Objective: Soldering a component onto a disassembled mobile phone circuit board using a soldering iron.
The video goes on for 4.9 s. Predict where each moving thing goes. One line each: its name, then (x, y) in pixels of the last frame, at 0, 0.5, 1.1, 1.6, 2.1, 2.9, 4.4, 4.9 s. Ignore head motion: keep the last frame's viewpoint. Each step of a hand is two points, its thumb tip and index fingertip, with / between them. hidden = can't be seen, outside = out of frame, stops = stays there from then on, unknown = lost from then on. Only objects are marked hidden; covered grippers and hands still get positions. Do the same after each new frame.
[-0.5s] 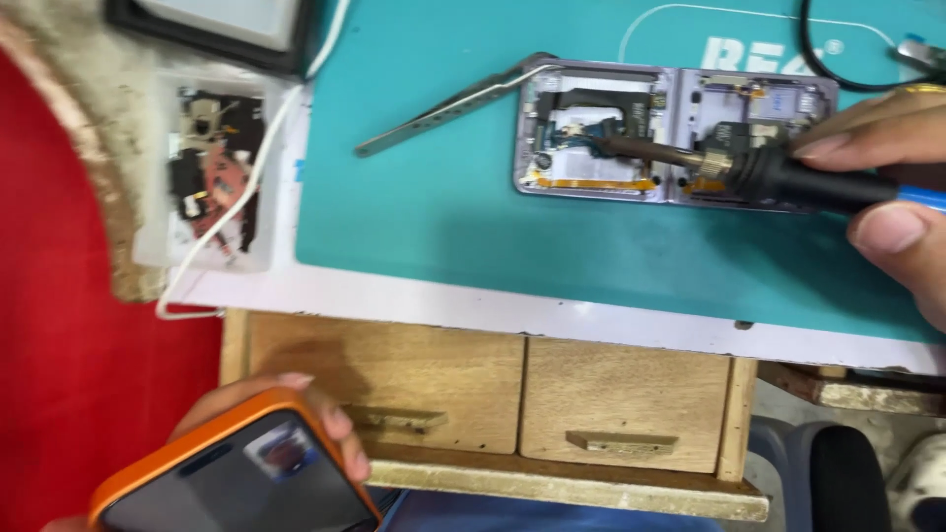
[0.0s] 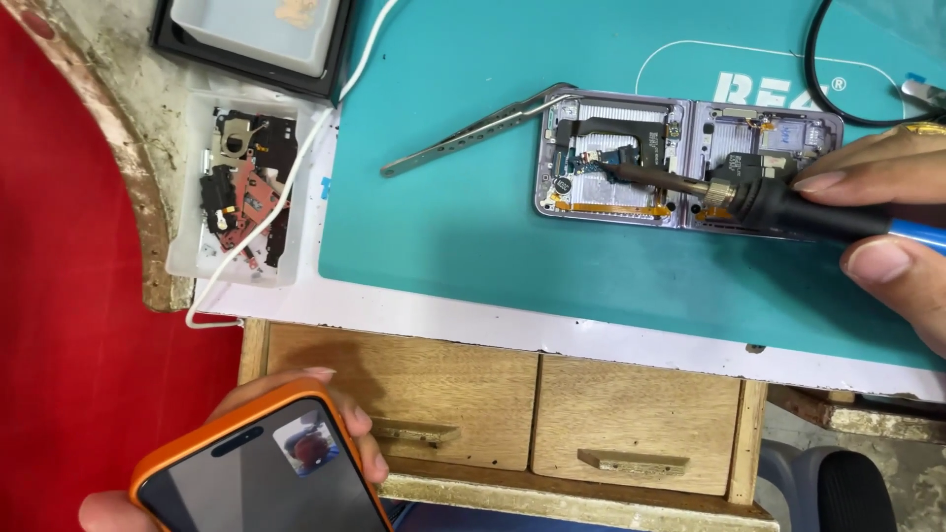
blue and black soldering iron: (769, 204) (769, 205) (769, 215) (757, 213) (760, 203) (759, 209) (758, 209) (817, 190)
smartphone in orange case: (260, 473) (262, 472) (260, 475) (262, 467) (255, 473) (270, 503) (264, 501) (235, 527)
left hand: (297, 400)/(350, 399) (286, 427)/(321, 371) (292, 443)/(321, 372) (299, 404)/(343, 398) (170, 473)/(323, 376) (281, 502)/(335, 417) (272, 480)/(334, 409) outside/(327, 414)
right hand: (863, 242)/(817, 182) (863, 240)/(817, 185) (856, 250)/(809, 190) (845, 257)/(801, 194) (844, 249)/(803, 189) stops

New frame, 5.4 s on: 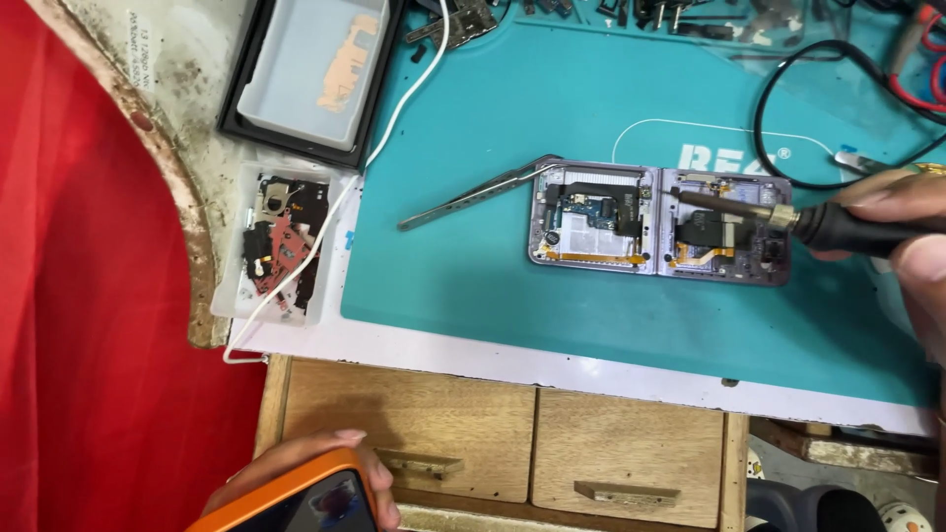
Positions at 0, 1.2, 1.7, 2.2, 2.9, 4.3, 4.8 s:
blue and black soldering iron: (828, 228) (802, 228) (797, 237) (792, 241) (791, 238) (852, 185) (798, 126)
smartphone in orange case: (299, 507) (314, 497) (313, 496) (316, 495) (309, 497) (302, 500) (295, 503)
right hand: (931, 239)/(899, 196) (860, 235)/(845, 204) (852, 261)/(839, 220) (834, 269)/(829, 219) (837, 257)/(833, 219) (920, 194)/(873, 149) (832, 56)/(840, 90)

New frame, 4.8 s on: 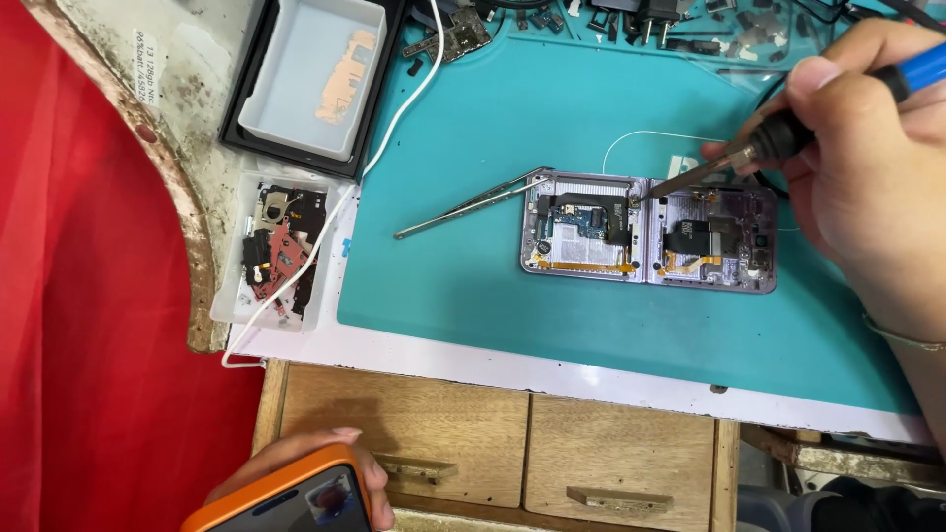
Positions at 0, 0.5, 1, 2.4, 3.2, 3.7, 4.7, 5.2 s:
blue and black soldering iron: (780, 136) (790, 139) (787, 144) (787, 155) (806, 151) (813, 149) (791, 154) (792, 153)
left hand: (299, 510)/(348, 437) (305, 509)/(349, 440) (310, 509)/(348, 435) (312, 511)/(349, 436) outside/(350, 432) (137, 523)/(342, 426) (304, 504)/(346, 435) (304, 506)/(349, 435)
right hand: (811, 69)/(819, 101) (821, 77)/(825, 102) (812, 84)/(813, 113) (811, 96)/(810, 114) unknown

